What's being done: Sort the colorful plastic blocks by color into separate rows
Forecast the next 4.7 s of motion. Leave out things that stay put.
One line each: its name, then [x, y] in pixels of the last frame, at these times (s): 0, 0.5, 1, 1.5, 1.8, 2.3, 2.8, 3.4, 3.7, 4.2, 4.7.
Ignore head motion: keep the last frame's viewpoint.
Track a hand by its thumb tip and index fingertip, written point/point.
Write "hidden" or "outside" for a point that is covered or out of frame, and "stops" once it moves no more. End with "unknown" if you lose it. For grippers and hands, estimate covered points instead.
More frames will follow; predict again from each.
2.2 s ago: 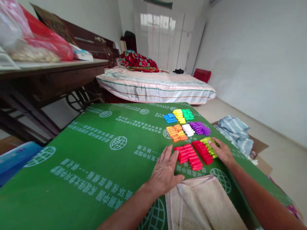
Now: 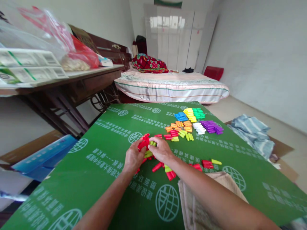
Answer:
bunch of red and lime blocks: [153, 152] [158, 153] [152, 152] [154, 155] [153, 155] [154, 158] [154, 158] [142, 156] [136, 143] stops
bunch of purple and white blocks: [208, 128] [208, 128] [208, 128] [206, 127] [206, 128] [196, 133] [180, 142] [160, 142] [164, 135] stops
bunch of orange blocks: [179, 127] [179, 127] [179, 127] [179, 127] [179, 127] [177, 125] [169, 122] [165, 120] [171, 116] stops
bunch of blue, yellow and green blocks: [190, 115] [190, 115] [190, 115] [190, 115] [190, 115] [190, 115] [190, 115] [190, 115] [190, 115] [189, 115] [184, 118]
left hand: [144, 146]/[144, 141] [158, 169]/[153, 153] [165, 170]/[164, 159] [156, 155]/[154, 144] [169, 139]/[164, 128] [176, 130]/[171, 124] [166, 126]/[164, 128] [157, 121]/[154, 126] [165, 114]/[163, 115] [182, 107]/[179, 108] [183, 112]/[182, 112]
right hand: [149, 147]/[147, 141] [207, 171]/[202, 156] [169, 161]/[163, 156] [209, 119]/[214, 117] [210, 121]/[210, 120] [195, 126]/[195, 124] [177, 127]/[176, 126] [148, 137]/[147, 136] [186, 106]/[187, 103] [191, 108]/[191, 108] [186, 111]/[187, 109]

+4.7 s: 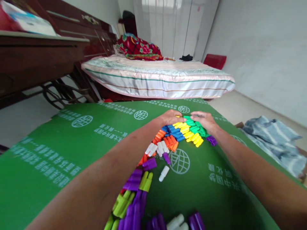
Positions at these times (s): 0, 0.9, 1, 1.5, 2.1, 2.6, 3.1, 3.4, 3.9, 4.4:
bunch of orange blocks: [163, 142] [104, 178] [99, 184] hidden hidden hidden hidden hidden hidden hidden
bunch of blue, yellow and green blocks: [186, 130] [140, 162] [131, 168] [138, 174] [142, 172] [146, 174] [136, 190] [132, 194] [126, 201] [110, 207]
left hand: [186, 121]/[182, 118] [147, 147]/[151, 140] [142, 153]/[148, 145] [127, 177]/[131, 171] [141, 131]/[135, 126] [155, 149]/[155, 140] [143, 176]/[148, 173] [120, 204]/[127, 200] outside/[56, 213] outside/[71, 208]
right hand: [190, 118]/[190, 115] [146, 156]/[143, 150] [138, 171]/[133, 165] [172, 122]/[173, 116] [186, 142]/[182, 135] [194, 148]/[193, 141] [166, 161]/[167, 152] [155, 172]/[156, 161] [137, 196]/[144, 173] [103, 225]/[112, 193]

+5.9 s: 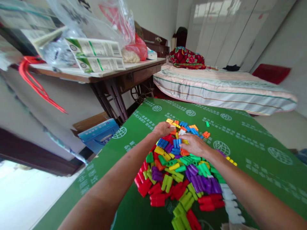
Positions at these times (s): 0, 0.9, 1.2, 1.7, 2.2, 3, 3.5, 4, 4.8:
bunch of red and lime blocks: [166, 187] [166, 187] [166, 187] [175, 193] [177, 204] hidden hidden hidden hidden
bunch of purple and white blocks: [209, 185] [211, 183] [210, 181] [205, 180] [198, 183] [208, 168] [198, 158] hidden hidden
left hand: [175, 128]/[170, 131] [186, 146]/[186, 141] [186, 152]/[186, 142] [190, 177]/[187, 156] outside/[195, 212] [205, 192]/[200, 174] [201, 200]/[202, 181] [200, 194]/[195, 168] [196, 156]/[197, 155]
right hand: [181, 145]/[177, 140] [230, 198]/[224, 173] [225, 198]/[219, 171] [210, 180]/[207, 158] [187, 159]/[181, 147] [223, 196]/[214, 172] [205, 171]/[204, 156] [201, 172]/[198, 161] [201, 174]/[200, 162]

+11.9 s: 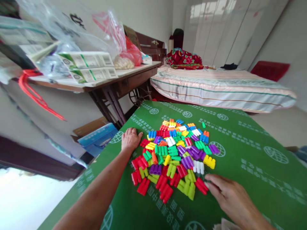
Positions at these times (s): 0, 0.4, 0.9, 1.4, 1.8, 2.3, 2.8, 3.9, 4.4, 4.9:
green three-prong block: [176, 158] [176, 158] [176, 158] [176, 158] [176, 158] [174, 153] [226, 145] [278, 177] [292, 177] [293, 177]
right hand: [208, 182]/[202, 182] [184, 162]/[179, 163] [176, 155]/[171, 151] [175, 153]/[172, 151] [192, 152]/[188, 152] [171, 155]/[169, 153] [223, 147]/[224, 143] [282, 181]/[270, 170] [289, 178]/[287, 171] unknown

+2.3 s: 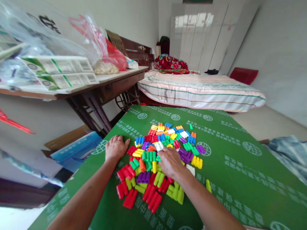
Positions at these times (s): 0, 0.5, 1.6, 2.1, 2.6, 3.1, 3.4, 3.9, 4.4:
green three-prong block: [162, 160] [211, 146] [255, 170] [266, 169] stops
green plastic block: hidden [192, 148] [192, 148] [192, 148] [192, 148] [192, 148] [187, 147] [201, 147] [275, 180]
right hand: [160, 161]/[158, 159] [208, 148]/[210, 144] [259, 174]/[249, 165] [264, 170]/[263, 164] unknown

